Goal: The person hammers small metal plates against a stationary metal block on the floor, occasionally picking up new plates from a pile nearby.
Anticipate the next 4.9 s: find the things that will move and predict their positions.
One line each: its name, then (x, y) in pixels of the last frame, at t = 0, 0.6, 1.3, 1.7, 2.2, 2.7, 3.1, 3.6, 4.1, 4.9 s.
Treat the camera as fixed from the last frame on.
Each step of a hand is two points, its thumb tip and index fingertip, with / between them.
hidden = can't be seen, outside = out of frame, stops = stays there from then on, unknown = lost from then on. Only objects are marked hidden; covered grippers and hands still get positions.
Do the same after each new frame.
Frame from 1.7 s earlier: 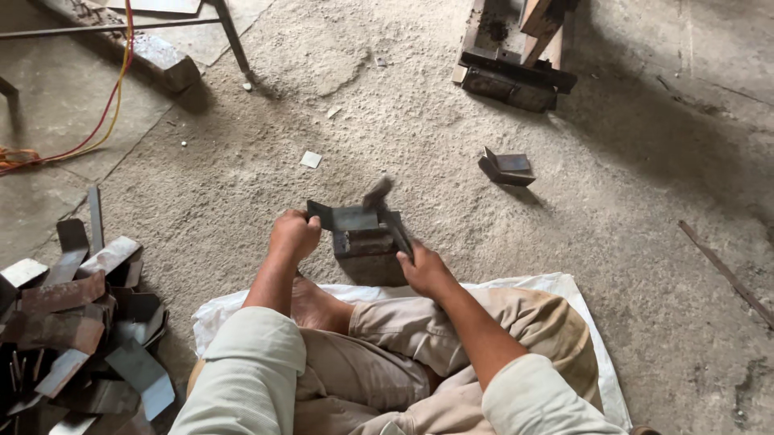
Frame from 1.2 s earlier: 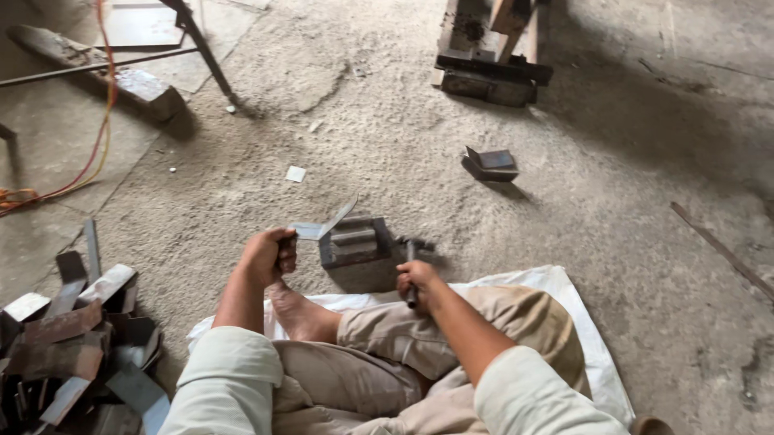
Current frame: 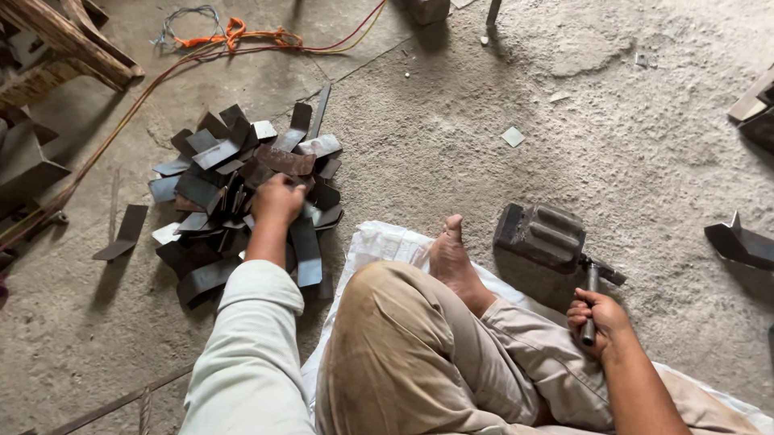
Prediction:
ball-peen hammer: (593, 290) (589, 285) (576, 291) (562, 276) (629, 246) (704, 279) (753, 229) (687, 216) (642, 198) (663, 244)
bent rusty metal plate: hidden hidden (426, 166) (529, 218) (528, 206) (530, 218) (533, 214) (526, 214) (525, 209) (521, 209)
left hand: (306, 187)/(291, 180) (296, 204)/(283, 195) (421, 154)/(423, 154) (512, 204)/(509, 194) (511, 193)/(503, 198) (514, 197)/(503, 201) (513, 197)/(505, 199) (508, 194)/(500, 196) (508, 191)/(499, 194) (503, 191)/(496, 192)
right hand: (577, 286)/(587, 301) (575, 285)/(582, 299) (559, 287)/(571, 304) (545, 276)/(550, 290) (593, 274)/(596, 273) (606, 285)/(604, 286) (634, 272)/(638, 271) (631, 263)/(637, 266) (610, 259)/(612, 261) (608, 276)/(613, 276)

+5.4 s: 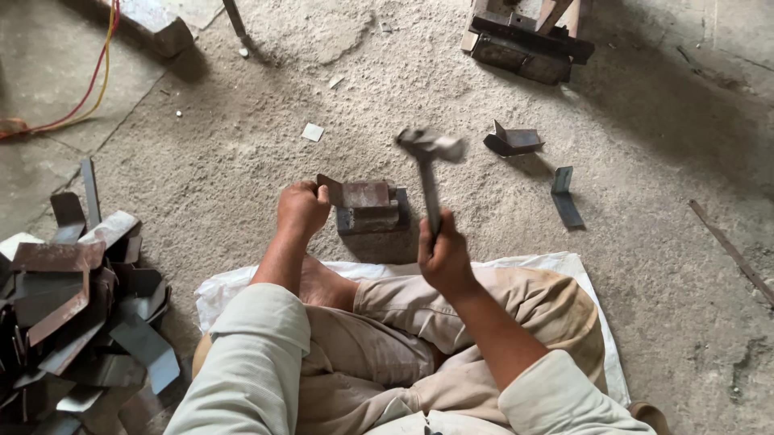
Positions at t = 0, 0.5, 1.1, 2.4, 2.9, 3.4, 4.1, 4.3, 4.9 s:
ball-peen hammer: (428, 184) (407, 194) (425, 229) (439, 223) (433, 222) (434, 234) (446, 210) (436, 175) (390, 187)
bent rusty metal plate: (354, 193) (352, 192) (347, 182) hidden hidden (577, 230) stops
bent blue steel plate: (148, 352) (148, 352) (148, 352) (148, 352) (131, 349) (190, 275) (369, 192) (364, 194) (360, 195)
left hand: (323, 186)/(319, 192) (322, 186)/(316, 190) (316, 184)/(315, 197) (129, 303)/(114, 304) (187, 369)/(140, 376) (182, 275)/(182, 275) (341, 188)/(325, 173) (338, 186)/(334, 193) (339, 185)/(336, 194)
right hand: (420, 226)/(426, 222) (414, 233)/(424, 222) (419, 238)/(420, 248) (433, 231)/(436, 237) (428, 228)/(431, 235) (422, 238)/(429, 246) (434, 227)/(433, 234) (431, 221)/(432, 221) (402, 227)/(405, 225)

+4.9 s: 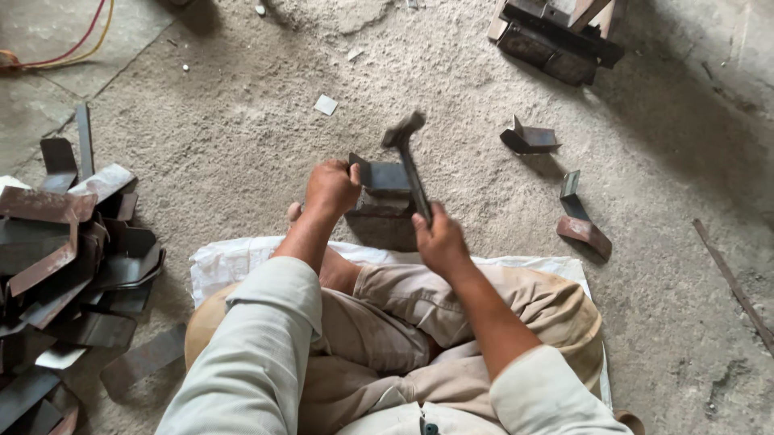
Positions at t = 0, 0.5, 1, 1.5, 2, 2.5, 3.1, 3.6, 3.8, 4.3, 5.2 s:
ball-peen hammer: (411, 169) (402, 178) (434, 175) (494, 175) (535, 156) (502, 141) (478, 155) (435, 177) (436, 175) (436, 216) (445, 213)
bent blue steel plate: (380, 175) (377, 168) (380, 169) (380, 171) (380, 173) (379, 168) (377, 169) (376, 166) (370, 169) (381, 164) (494, 209)
left hand: (358, 162)/(353, 171) (355, 160)/(349, 166) (353, 160)/(348, 169) (354, 160)/(347, 167) (353, 160)/(345, 168) (351, 158)/(343, 164) (350, 159)/(340, 165) (349, 158)/(340, 162) (341, 155)/(335, 162) (347, 156)/(343, 171) (190, 246)/(177, 237)
right hand: (419, 212)/(422, 210) (415, 218)/(423, 210) (431, 210)/(432, 208) (452, 210)/(459, 205) (477, 204)/(482, 201) (471, 199)/(478, 197) (460, 210)/(464, 208) (438, 223)/(449, 214) (437, 217)/(445, 215) (424, 224)/(426, 233) (433, 218)/(438, 225)

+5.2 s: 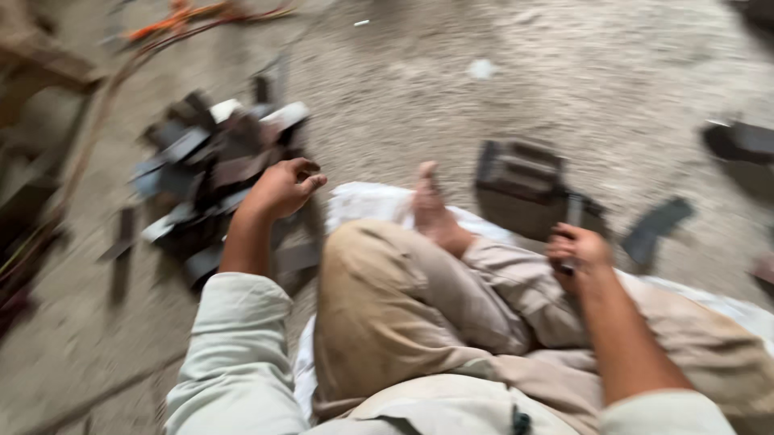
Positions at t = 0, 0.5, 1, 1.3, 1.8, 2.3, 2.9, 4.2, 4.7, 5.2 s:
ball-peen hammer: (573, 217) (564, 211) (568, 218) (565, 215) (559, 214) (613, 186) outside outside outside (647, 114)
bent dark gray metal plate: (294, 257) (283, 257) (294, 258) (287, 271) (332, 129) (517, 139) (511, 149) (505, 154) stops
left hand: (324, 184)/(316, 174) (276, 281)/(272, 242) (274, 281)/(265, 249) (254, 280)/(257, 266) (339, 162)/(325, 151) (480, 127)/(479, 101) (483, 132)/(473, 141) stops
right hand: (557, 219)/(560, 228) (556, 215)/(555, 222) (556, 221)/(558, 230) (550, 219)/(552, 228) (543, 217)/(545, 228) (575, 213)/(573, 217) outside (639, 212)/(663, 201) (655, 194)/(666, 194) (599, 197)/(608, 193)

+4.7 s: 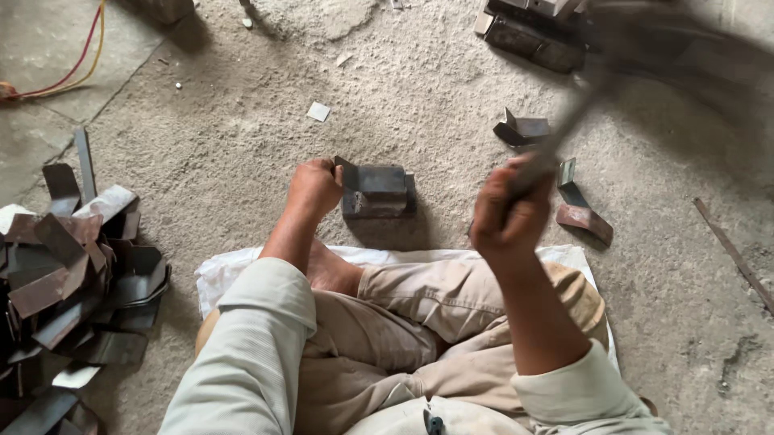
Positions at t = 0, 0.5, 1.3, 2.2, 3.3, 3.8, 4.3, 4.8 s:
ball-peen hammer: (574, 115) (462, 124) (550, 147) (413, 173) (441, 231) (439, 215) (439, 217) (436, 227)
bent dark gray metal plate: (370, 178) (368, 177) (365, 178) (355, 171) (549, 156) stops
left hand: (341, 168)/(334, 174) (339, 167)/(332, 174) (336, 167)/(329, 175) (324, 163)/(318, 171) (318, 214)/(318, 194) (82, 311)/(68, 316) (70, 290)/(61, 285) (171, 205)/(169, 200)
right hand: (490, 187)/(497, 184) (454, 198)/(460, 193) (479, 207)/(484, 200) (423, 224)/(430, 218) (427, 242)/(435, 253) (431, 223)/(434, 229) (434, 224)/(435, 231) (426, 237)/(434, 246)

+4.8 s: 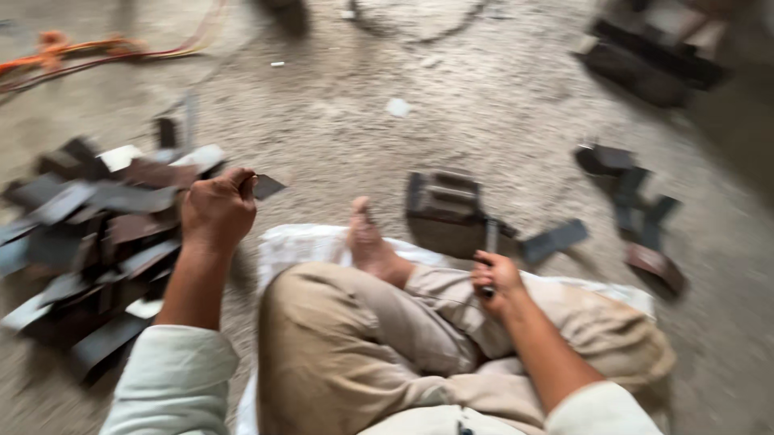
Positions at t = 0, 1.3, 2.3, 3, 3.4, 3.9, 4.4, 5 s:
ball-peen hammer: (491, 242) (564, 175) (568, 199) (456, 196) (769, 232) (711, 153) (549, 143) (510, 162)
bent gray-brown metal plate: (264, 186) (435, 177) (436, 172) (426, 172) (430, 177) (431, 172) stops
left hand: (254, 178)/(253, 173) (407, 165)/(399, 171) (408, 162)/(400, 170) (405, 162)/(396, 168) (402, 165)/(393, 170) (402, 163)/(392, 167) (399, 161)/(389, 163) (397, 159)/(386, 163)
right hand: (478, 251)/(485, 261) (528, 230)/(533, 223) (484, 231)/(497, 218) (470, 236)/(478, 230) (578, 229)/(583, 224) (571, 217)/(571, 219) (527, 215)/(526, 215) (504, 226)/(509, 223)

